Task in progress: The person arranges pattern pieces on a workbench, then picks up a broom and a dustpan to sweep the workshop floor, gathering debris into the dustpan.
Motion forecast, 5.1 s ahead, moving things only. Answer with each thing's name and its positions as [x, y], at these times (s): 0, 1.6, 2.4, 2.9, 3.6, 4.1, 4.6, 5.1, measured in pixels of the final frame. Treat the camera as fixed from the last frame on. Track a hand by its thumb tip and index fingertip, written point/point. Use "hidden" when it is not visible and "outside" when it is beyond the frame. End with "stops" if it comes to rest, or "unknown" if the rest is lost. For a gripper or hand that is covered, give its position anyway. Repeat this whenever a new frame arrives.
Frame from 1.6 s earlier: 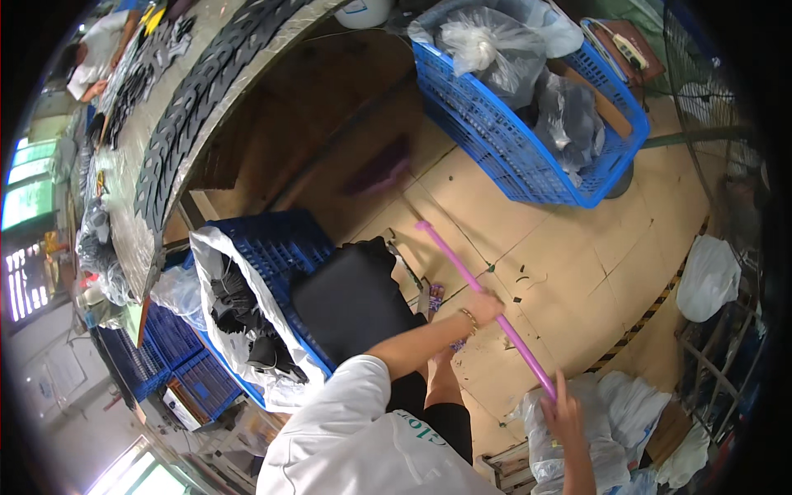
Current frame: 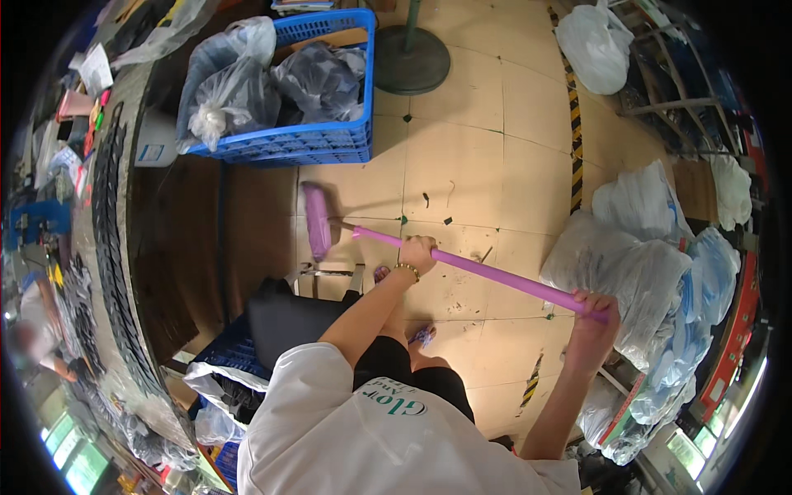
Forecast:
pink-purple broom: [377, 236] [500, 452] [538, 490] [551, 478] [574, 370] [593, 332] [575, 377] [583, 356]
left hand: [447, 255]/[443, 257] [457, 443]/[457, 440] [517, 475]/[518, 472] [525, 467]/[521, 462] [534, 376]/[535, 376] [566, 325]/[565, 323] [538, 386]/[539, 386] [561, 348]/[560, 348]
right hand: [619, 308]/[606, 314] outside outside outside [501, 435]/[502, 432] [532, 370]/[533, 368] [512, 439]/[510, 434] [534, 371]/[533, 370]

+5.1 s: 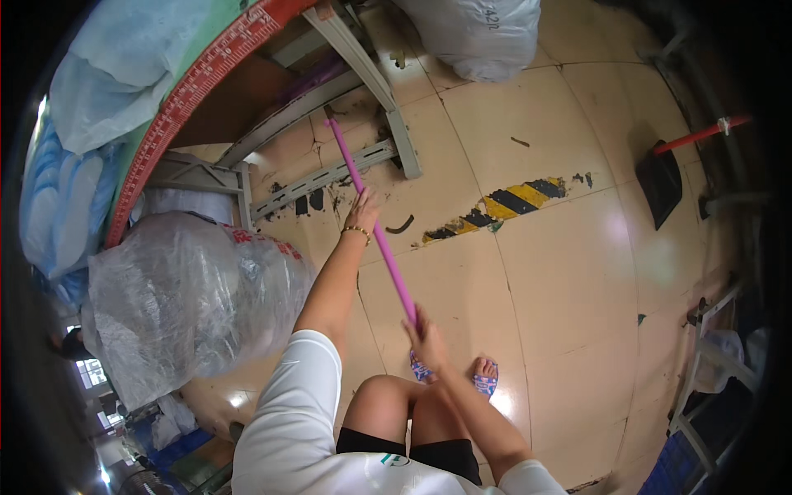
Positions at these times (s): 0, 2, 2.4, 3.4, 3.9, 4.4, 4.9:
pink-purple broom: [348, 161] [507, 198] [553, 386] [409, 309] [389, 352] [382, 341] [240, 254]
left hand: [371, 217]/[377, 209] [512, 323]/[519, 300] outside [506, 403]/[500, 406] [458, 434]/[455, 432] [445, 426]/[445, 418] [347, 337]/[342, 333]
right hand: [410, 324]/[420, 306] [546, 479]/[561, 447] unknown

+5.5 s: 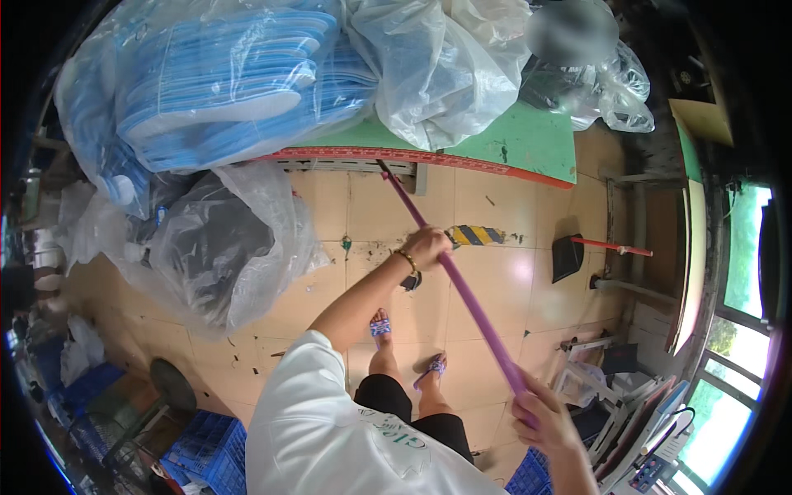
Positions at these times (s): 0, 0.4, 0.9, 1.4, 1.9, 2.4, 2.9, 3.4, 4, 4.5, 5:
pink-purple broom: [410, 205] [428, 207] [419, 262] [428, 302] [455, 362] [512, 361] [612, 338] [615, 329] [612, 307] [551, 269] [437, 308]
black dustpan with red handle: [568, 252] [568, 252] [568, 252] [568, 252] [568, 252] [568, 252] [568, 252] [566, 245] [546, 218] [432, 356] [469, 408]
left hand: [453, 261]/[443, 261] [459, 279]/[454, 279] [457, 322]/[453, 324] [449, 362]/[447, 364] [468, 417]/[469, 413] [512, 398]/[511, 396] [648, 310]/[656, 304] [609, 246]/[609, 240] [578, 323]/[571, 340] [535, 406]/[541, 405] [533, 414]/[541, 407]
right hand: [522, 400]/[514, 372] [548, 425]/[532, 406] [526, 445]/[521, 422] [513, 482]/[510, 460] outside [577, 471]/[574, 458] [645, 403]/[646, 396] [659, 396]/[658, 389] [665, 338]/[666, 331] [626, 248]/[616, 242] [531, 256]/[512, 252]

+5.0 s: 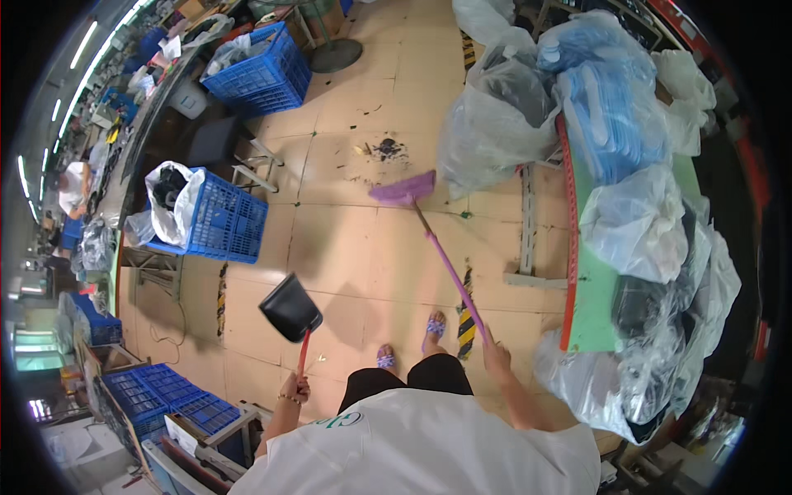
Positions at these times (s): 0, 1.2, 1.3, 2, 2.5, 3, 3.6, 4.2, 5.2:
pink-purple broom: [443, 256] [369, 225] [364, 216] [392, 63] [348, 96] [408, 75] [402, 220] [348, 201] [385, 121]
black dustpan with red handle: [293, 312] [348, 362] [353, 366] [347, 283] [333, 257] [295, 231] [292, 234] [280, 234] [324, 177]
left hand: [293, 368]/[303, 376] [317, 247]/[317, 241] [325, 280]/[322, 275] [384, 272]/[382, 264] [356, 254]/[358, 244] [298, 235]/[300, 228] [250, 247]/[258, 244] [226, 242]/[234, 243] [273, 175]/[272, 175]
right hand: [484, 346]/[489, 326] [389, 197]/[390, 202] [382, 191]/[382, 198] [423, 15]/[415, 21] [390, 59]/[387, 64] [476, 61]/[468, 60] [463, 240]/[462, 228] [348, 285]/[361, 269] [406, 173]/[415, 164]

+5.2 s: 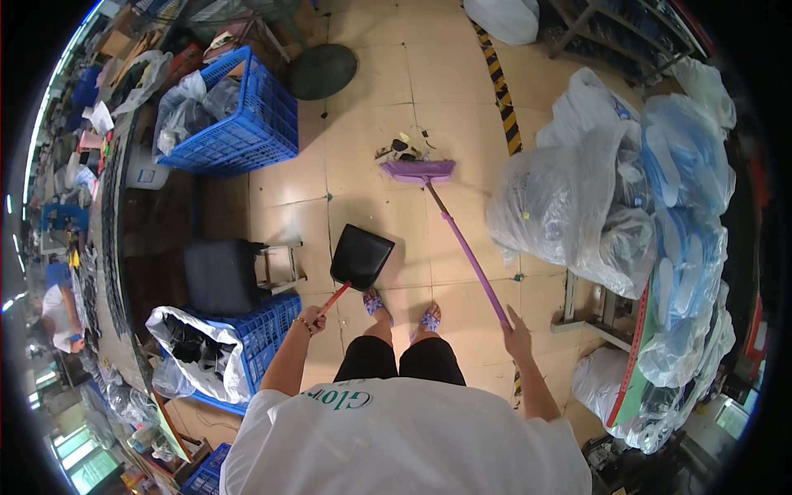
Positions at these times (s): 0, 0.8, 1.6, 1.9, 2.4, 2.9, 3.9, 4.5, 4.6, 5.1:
pink-purple broom: [458, 235] [423, 221] [393, 162] [471, 166] [408, 104] [467, 169] [431, 256] [407, 355] [401, 374] [431, 402]
black dustpan with red handle: [360, 261] [375, 181] [370, 231] [369, 237] [367, 224] [387, 248] [385, 269] [357, 328] [354, 334] [330, 369]
left hand: [321, 309]/[321, 313] [391, 175]/[395, 175] [357, 302]/[359, 304] [355, 298]/[358, 297] [355, 294]/[355, 296] [378, 284]/[375, 286] [370, 322]/[370, 322] [335, 352]/[337, 350] [336, 352]/[339, 350] [310, 419]/[312, 423]
right hand: [504, 325]/[509, 309] [463, 322]/[468, 298] [488, 181]/[468, 168] [568, 183]/[553, 169] [452, 129]/[451, 127] [522, 228]/[517, 216] [464, 346]/[470, 325] [463, 432]/[459, 410] [465, 445]/[462, 425] [450, 487]/[456, 473]

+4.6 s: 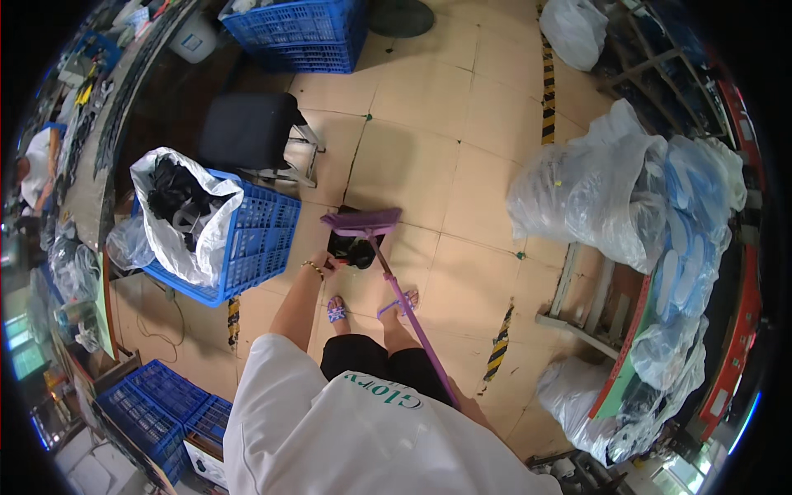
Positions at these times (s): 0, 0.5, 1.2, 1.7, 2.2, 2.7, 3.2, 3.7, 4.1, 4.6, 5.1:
pink-purple broom: [400, 296] [430, 333] [418, 250] [499, 132] [547, 82] [571, 63] [637, 98] [649, 136] [615, 87] [561, 48] outside
black dustpan with red handle: [353, 245] [321, 270] [338, 226] [416, 88] [473, 40] [474, 44] [491, 38] [521, 33] [518, 35] [492, 36] [488, 30]
left hand: [327, 260]/[330, 259] [274, 330]/[276, 336] [267, 291]/[269, 296] [348, 134]/[352, 138] [438, 41]/[442, 45] [446, 27]/[450, 32] [492, 28]/[494, 33] [501, 20]/[503, 24] [509, 41]/[513, 44] [505, 58]/[507, 59] [515, 53]/[515, 53]
right hand: [454, 396]/[456, 369] [431, 446]/[441, 429] [414, 355]/[425, 339] [497, 196]/[505, 186] [565, 141]/[568, 132] [588, 101]/[588, 99] [645, 112]/[644, 116] [647, 141]/[647, 145] [653, 121]/[646, 119] [605, 89]/[598, 79] [577, 9]/[568, 3]

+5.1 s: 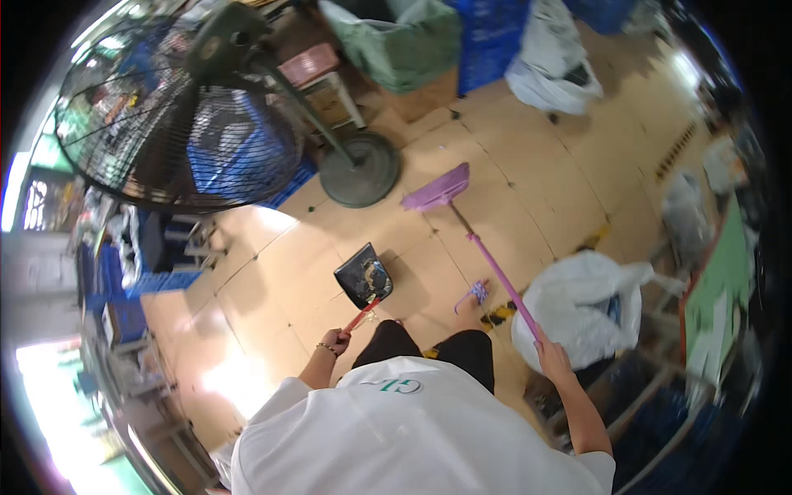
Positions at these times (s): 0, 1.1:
pink-purple broom: [485, 255] [535, 187]
black dustpan with red handle: [365, 280] [385, 239]
left hand: [340, 330]/[344, 330] [399, 310]/[403, 308]
right hand: [534, 345]/[536, 324] [617, 215]/[607, 208]

